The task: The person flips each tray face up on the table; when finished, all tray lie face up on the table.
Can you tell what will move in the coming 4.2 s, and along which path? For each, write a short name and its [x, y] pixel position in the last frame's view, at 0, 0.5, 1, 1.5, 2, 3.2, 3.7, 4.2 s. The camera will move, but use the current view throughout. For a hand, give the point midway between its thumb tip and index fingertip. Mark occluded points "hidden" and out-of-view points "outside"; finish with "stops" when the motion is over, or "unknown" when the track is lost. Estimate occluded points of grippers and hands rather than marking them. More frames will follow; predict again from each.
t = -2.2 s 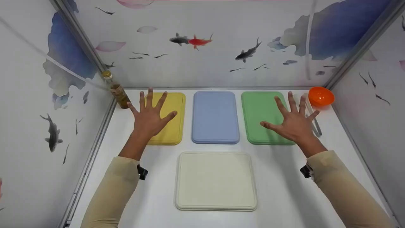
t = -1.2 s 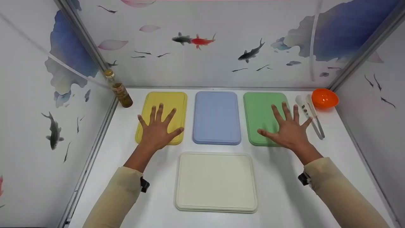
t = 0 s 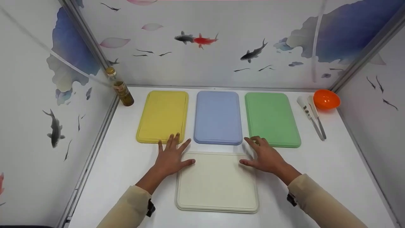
cream tray: [217, 182] [217, 182] [217, 179] [217, 177] [216, 173] [214, 161] [214, 159] [216, 157]
left hand: [195, 150] [195, 154] [195, 153] [193, 149] [192, 144] [196, 125] [200, 122] [205, 123]
right hand: [245, 150] [242, 157] [243, 156] [245, 154] [245, 158] [235, 156] [231, 154] [230, 151]

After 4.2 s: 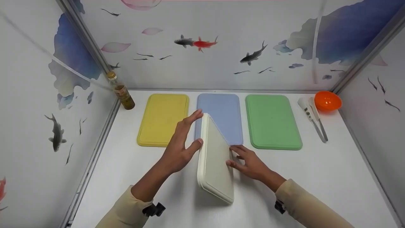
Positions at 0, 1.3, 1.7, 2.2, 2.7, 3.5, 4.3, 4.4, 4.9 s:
cream tray: [216, 160] [222, 155] [225, 155] [228, 157] [229, 158] [229, 158] [226, 155] [224, 154] [218, 150]
left hand: [204, 126] [225, 124] [229, 125] [230, 131] [223, 142] [226, 148] [215, 143] [211, 141] [201, 138]
right hand: [230, 154] [226, 139] [230, 124] [229, 125] [230, 127] [233, 131] [242, 125] [243, 126] [246, 143]

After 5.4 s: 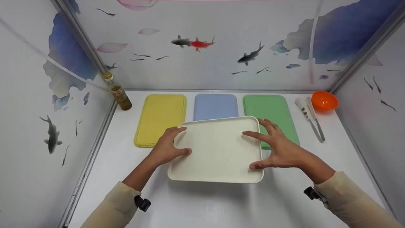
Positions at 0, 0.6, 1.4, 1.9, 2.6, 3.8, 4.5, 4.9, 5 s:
cream tray: [216, 151] [218, 159] [219, 173] [219, 178] stops
left hand: [192, 140] [195, 152] [197, 166] [197, 170] [197, 170] [197, 167] [179, 135] [161, 129] [158, 129]
right hand: [249, 150] [248, 160] [247, 173] [247, 177] [245, 177] [244, 175] [214, 145] [194, 141] [190, 142]

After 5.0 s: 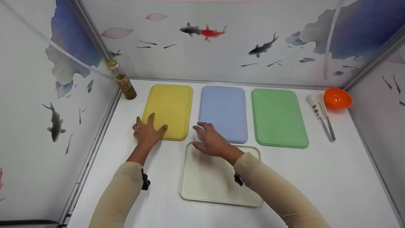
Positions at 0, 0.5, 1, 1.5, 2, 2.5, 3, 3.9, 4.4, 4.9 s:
yellow tray: [167, 111] [167, 111] [167, 111] [167, 109] [165, 105] [162, 101] [165, 97] [176, 90] [183, 89] [187, 91]
left hand: [163, 120] [160, 122] [159, 120] [152, 115] [149, 109] [147, 104] [155, 100] [173, 99] [182, 99] [179, 98]
right hand: [196, 136] [186, 135] [184, 132] [183, 132] [182, 131] [182, 128] [183, 126] [179, 111] [182, 97] [187, 98]

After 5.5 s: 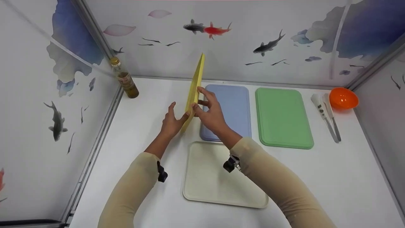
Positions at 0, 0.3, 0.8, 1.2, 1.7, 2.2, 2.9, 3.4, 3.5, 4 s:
yellow tray: [194, 91] [195, 93] [194, 94] [189, 95] [186, 97] [182, 99] [174, 103] [171, 106] stops
left hand: [185, 108] [186, 108] [185, 108] [180, 109] [181, 114] [175, 121] [167, 124] [164, 126] stops
right hand: [197, 97] [201, 97] [204, 97] [199, 105] [196, 117] [195, 120] [186, 125] [183, 127] stops

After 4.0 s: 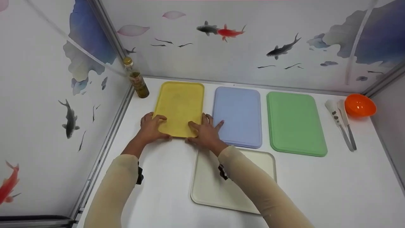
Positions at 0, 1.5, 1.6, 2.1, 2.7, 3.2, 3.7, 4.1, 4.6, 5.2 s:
left hand: [172, 129] [198, 117] [204, 117] [223, 128] [224, 131] stops
right hand: [191, 131] [222, 123] [229, 123] [251, 129] [254, 135] stops

